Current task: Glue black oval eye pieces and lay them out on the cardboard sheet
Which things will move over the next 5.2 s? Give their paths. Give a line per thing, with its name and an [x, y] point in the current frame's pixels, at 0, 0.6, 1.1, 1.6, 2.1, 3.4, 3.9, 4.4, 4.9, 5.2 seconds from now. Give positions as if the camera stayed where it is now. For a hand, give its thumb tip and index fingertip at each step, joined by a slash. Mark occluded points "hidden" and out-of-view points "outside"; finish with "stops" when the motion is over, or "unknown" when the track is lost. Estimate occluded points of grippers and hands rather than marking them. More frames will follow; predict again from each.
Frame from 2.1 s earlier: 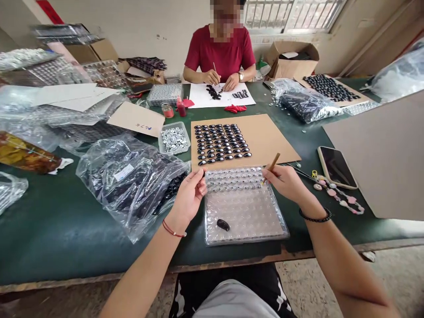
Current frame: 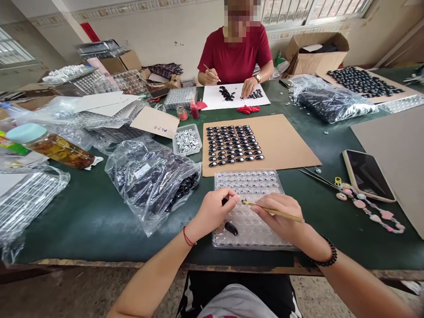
wooden applicator stick with yellow tip: [273, 211] [294, 202] [294, 196] [281, 213] [274, 217] [270, 226] [269, 183] [276, 173] [273, 151] [268, 152]
black oval eye piece: [225, 201] [229, 207] [234, 205] [239, 203] [237, 201] [236, 202] [238, 205] [257, 181] [270, 155] [269, 157]
left hand: [237, 195]/[236, 203] [247, 209]/[247, 204] [219, 174]/[219, 180] [247, 212]/[247, 202] [244, 210]/[246, 202] [242, 206]/[248, 201] [244, 203]/[247, 204] [246, 210]/[242, 199] [238, 231]/[236, 225] [238, 232]/[236, 227]
right hand: [254, 208]/[258, 213] [273, 201]/[269, 206] [277, 196]/[271, 199] [257, 209]/[255, 213] [252, 213]/[251, 216] [249, 218]/[248, 219] [263, 190]/[261, 201] [261, 181]/[258, 178] [275, 155]/[271, 156] [274, 154]/[270, 155]

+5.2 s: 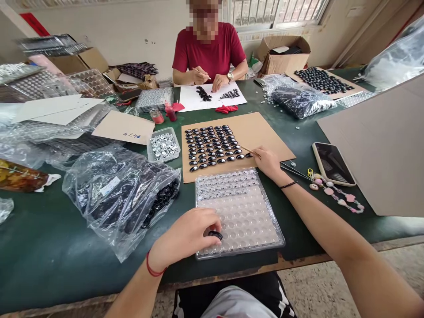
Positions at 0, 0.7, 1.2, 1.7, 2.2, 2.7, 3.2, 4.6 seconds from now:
wooden applicator stick with yellow tip: [247, 150] [257, 146] [269, 144] [257, 170] [253, 174] [262, 189] [252, 209] [257, 213]
black oval eye piece: [215, 235] [215, 233] [175, 181] [185, 179] [196, 180] [213, 208] [221, 209] [206, 219]
left hand: [221, 240]/[218, 235] [222, 240]/[224, 233] [177, 180]/[176, 175] [184, 177]/[186, 175] [193, 180]/[194, 178] [219, 201]/[219, 197] [223, 211]/[224, 209] [219, 214]/[217, 225]
right hand: [253, 153]/[250, 153] [256, 149]/[254, 151] [265, 146]/[261, 148] [250, 174]/[250, 185] [245, 179]/[253, 188] [243, 194]/[241, 201] [230, 213]/[231, 217] [235, 217]/[234, 221]

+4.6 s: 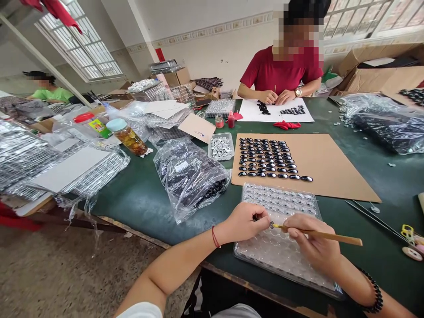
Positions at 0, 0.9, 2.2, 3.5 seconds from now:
wooden applicator stick with yellow tip: [318, 235] [313, 232] [324, 221] [299, 200]
black oval eye piece: [257, 217] hidden [275, 209] [275, 212]
left hand: [269, 219]/[265, 228] [280, 225]/[281, 214] [282, 217]/[279, 210] [282, 221]/[285, 218]
right hand: [288, 228]/[286, 232] [302, 224]/[290, 223] [304, 216]/[292, 215] [290, 203]/[292, 214]

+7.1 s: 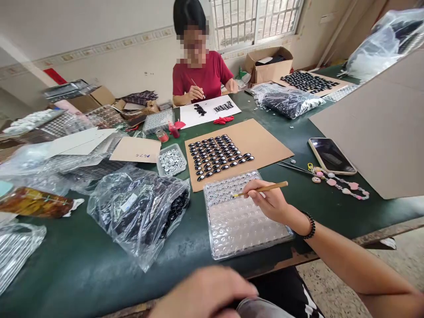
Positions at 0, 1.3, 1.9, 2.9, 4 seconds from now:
wooden applicator stick with yellow tip: [262, 189] [261, 198] [263, 199] [252, 199] [259, 189]
left hand: [234, 291]/[244, 276] [224, 200]/[225, 213] [233, 211]/[231, 199] [229, 199]/[222, 193] [192, 203]/[189, 198]
right hand: [250, 192]/[245, 195] [246, 202]/[246, 203] [249, 206]/[246, 205] [242, 202]/[238, 198] [248, 190]/[246, 193]

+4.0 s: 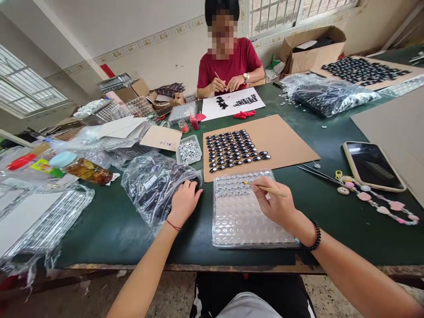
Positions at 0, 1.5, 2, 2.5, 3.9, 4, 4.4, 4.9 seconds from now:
wooden applicator stick with yellow tip: [266, 188] [254, 182] [262, 189] [256, 207] [249, 191] [249, 187] [267, 138] [266, 141]
black oval eye piece: hidden hidden [222, 195] [234, 202] [236, 206] [237, 201] [263, 148] [261, 148]
right hand: [255, 188]/[252, 189] [247, 182]/[248, 181] [252, 191]/[249, 191] [246, 207]/[242, 209] [240, 206]/[237, 199] [241, 197]/[238, 191] [265, 145]/[263, 145] [265, 142]/[264, 145]

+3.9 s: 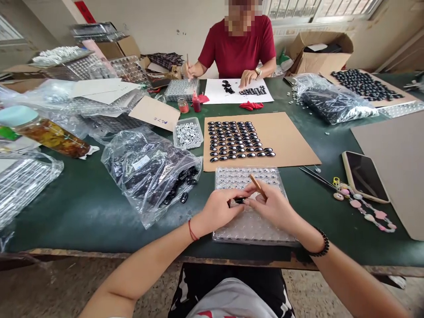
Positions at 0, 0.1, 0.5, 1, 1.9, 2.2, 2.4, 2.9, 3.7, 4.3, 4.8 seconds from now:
wooden applicator stick with yellow tip: [258, 187] [259, 183] [276, 135] [273, 139] [276, 176] [279, 183] [285, 184] [288, 184] [281, 188] [272, 199] [271, 191]
black oval eye piece: [238, 201] [240, 195] [268, 144] stops
black oval eye piece: hidden hidden hidden [193, 183] [217, 175] [229, 181] [229, 188] [231, 190] [235, 192] stops
left hand: [247, 206]/[250, 197] [245, 203]/[247, 189] [198, 180]/[196, 182] [195, 183]/[191, 183] [222, 175]/[224, 180] [244, 179]/[243, 182] [244, 187]/[244, 183] [245, 191]/[246, 187] [246, 194]/[243, 194] [245, 196]/[245, 188] [244, 195]/[245, 193]
right hand: [246, 202]/[244, 194] [248, 192]/[246, 186] [272, 142]/[270, 142] [272, 140]/[270, 142] [264, 175]/[260, 184] [266, 181]/[260, 186] [267, 182]/[260, 188] [277, 181]/[266, 187] [265, 187]/[258, 193] [254, 196]/[250, 199] [256, 188]/[255, 198]

